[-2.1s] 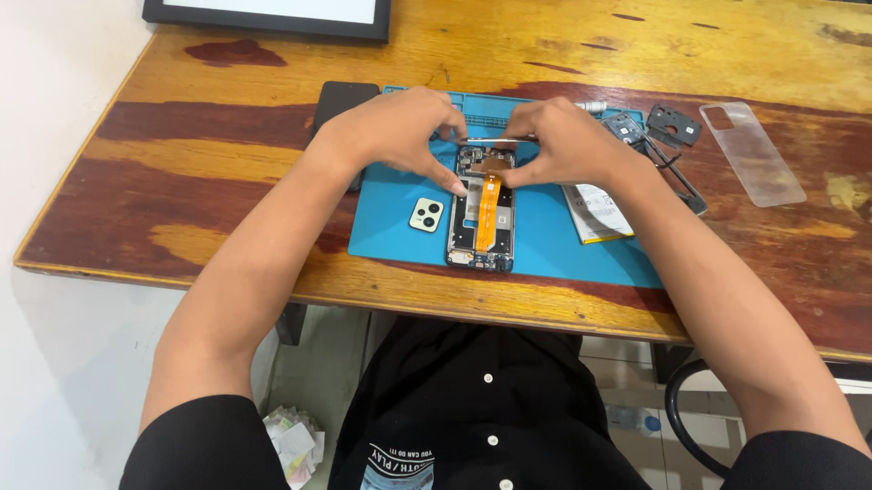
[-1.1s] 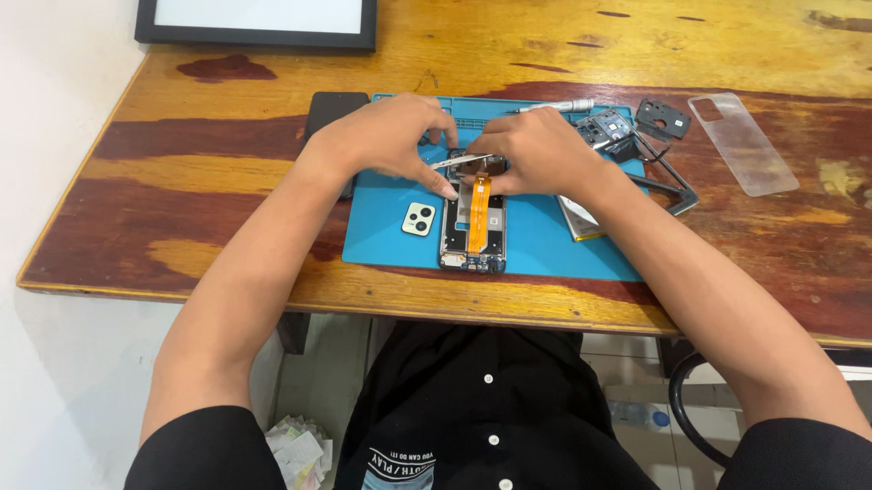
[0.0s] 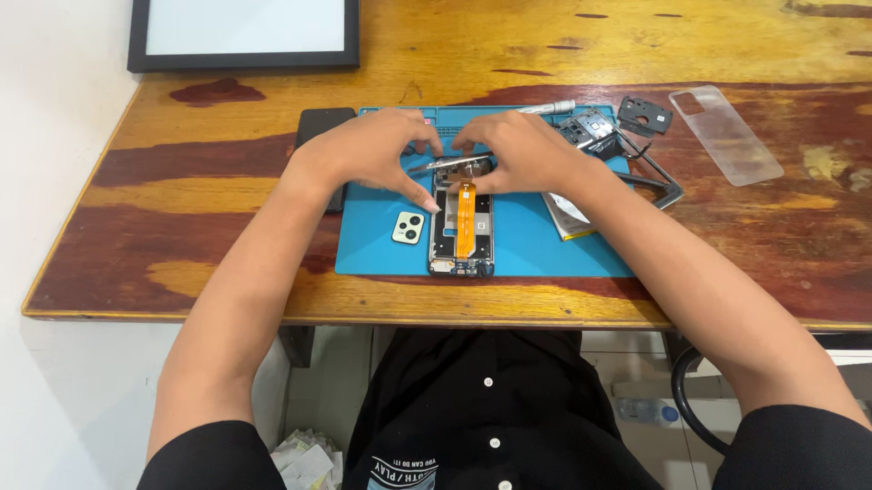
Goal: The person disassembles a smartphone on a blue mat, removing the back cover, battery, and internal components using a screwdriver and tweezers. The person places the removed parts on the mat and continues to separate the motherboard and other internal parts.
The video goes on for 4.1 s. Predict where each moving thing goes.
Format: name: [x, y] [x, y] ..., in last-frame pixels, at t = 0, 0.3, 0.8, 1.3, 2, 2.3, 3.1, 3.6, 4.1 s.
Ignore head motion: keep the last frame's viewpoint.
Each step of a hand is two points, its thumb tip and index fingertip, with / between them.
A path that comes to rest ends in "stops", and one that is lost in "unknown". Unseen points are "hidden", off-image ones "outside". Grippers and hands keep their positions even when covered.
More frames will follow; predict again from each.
opened smartphone chassis with orange flex cable: [462, 218] [462, 218] [464, 175] [465, 168] [456, 167] [455, 165] stops
phone motherboard with copper shield: [463, 170] [464, 170] [471, 115] [476, 112] [463, 112] [460, 109] [451, 111] stops
thin metal pry tool: [461, 161] [466, 154] [485, 126] [494, 143] [539, 24] [533, 30] [547, 48] [542, 52] [534, 53]
left hand: [427, 215]/[434, 157] [432, 214]/[434, 157] [459, 136]/[455, 120] [466, 143]/[476, 72] [471, 149]/[471, 82] [465, 135]/[466, 89] [458, 135]/[451, 92] stops
right hand: [457, 192]/[464, 150] [468, 194]/[464, 148] [472, 145]/[478, 93] [485, 153]/[492, 92] [560, 17]/[563, 44] [551, 35]/[554, 32] [555, 35]/[561, 34] [542, 44]/[552, 43] [533, 44]/[538, 42]

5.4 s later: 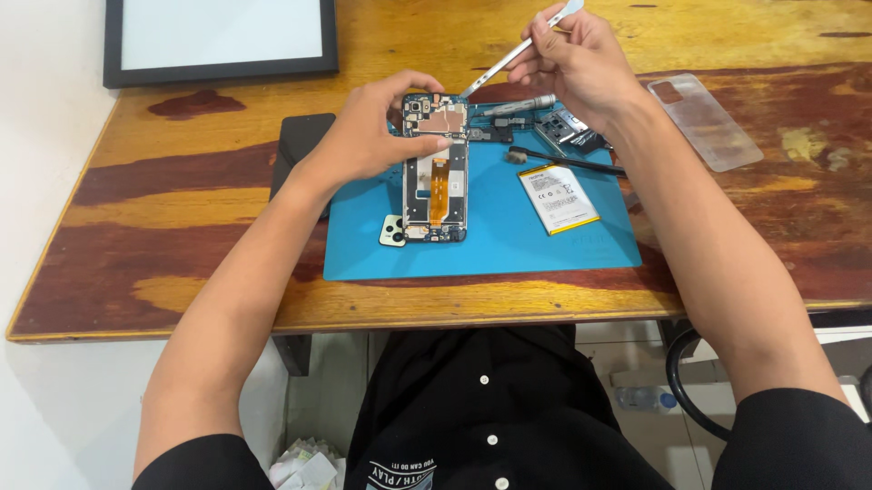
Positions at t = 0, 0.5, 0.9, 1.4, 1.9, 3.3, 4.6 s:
opened smartphone chassis with orange flex cable: [435, 170] [434, 170] [434, 170] [438, 167] [444, 167] [448, 169] [460, 187]
phone motherboard with copper shield: [435, 116] [435, 115] [434, 115] [444, 112] [452, 111] [460, 113] [459, 80]
thin metal pry tool: [519, 49] [519, 56] [518, 55] [527, 24] [513, 33] [574, 72] [493, 97]
left hand: [445, 148]/[440, 96] [444, 149]/[439, 97] [443, 152]/[438, 98] [452, 144]/[440, 87] [454, 143]/[450, 86] [453, 159]/[459, 83] [456, 163]/[445, 128]
right hand: [538, 21]/[529, 39] [537, 26]/[527, 47] [536, 26]/[526, 48] outside outside/[547, 12] [469, 148]/[478, 95] [480, 97]/[489, 86]

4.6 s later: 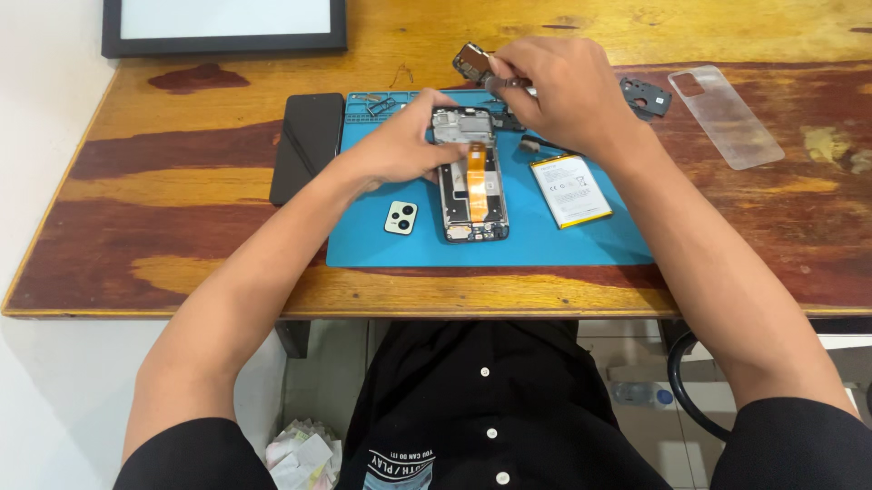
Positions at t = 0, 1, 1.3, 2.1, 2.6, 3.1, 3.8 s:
opened smartphone chassis with orange flex cable: [470, 176] [477, 195] stops
phone motherboard with copper shield: [476, 64] [457, 84] [448, 89] [441, 78] [443, 76] [441, 84] [452, 101]
thin metal pry tool: [510, 83] [507, 95] [506, 99] [550, 68] [555, 58] [557, 43] hidden
small black cleaning brush: [548, 147] [548, 147] [548, 147] [568, 102] [540, 72] [539, 67] [485, 95]
left hand: [467, 150]/[457, 114] [432, 60]/[458, 106] [435, 74]/[440, 70] [448, 83]/[452, 78] [451, 86]/[459, 74] [448, 96]/[451, 85] [467, 114]/[472, 106]
right hand: [497, 83]/[506, 71] [481, 86]/[477, 74] [474, 111]/[480, 85] [525, 81]/[531, 94] [511, 68]/[524, 72] [512, 64]/[520, 69] [479, 96]/[505, 110]

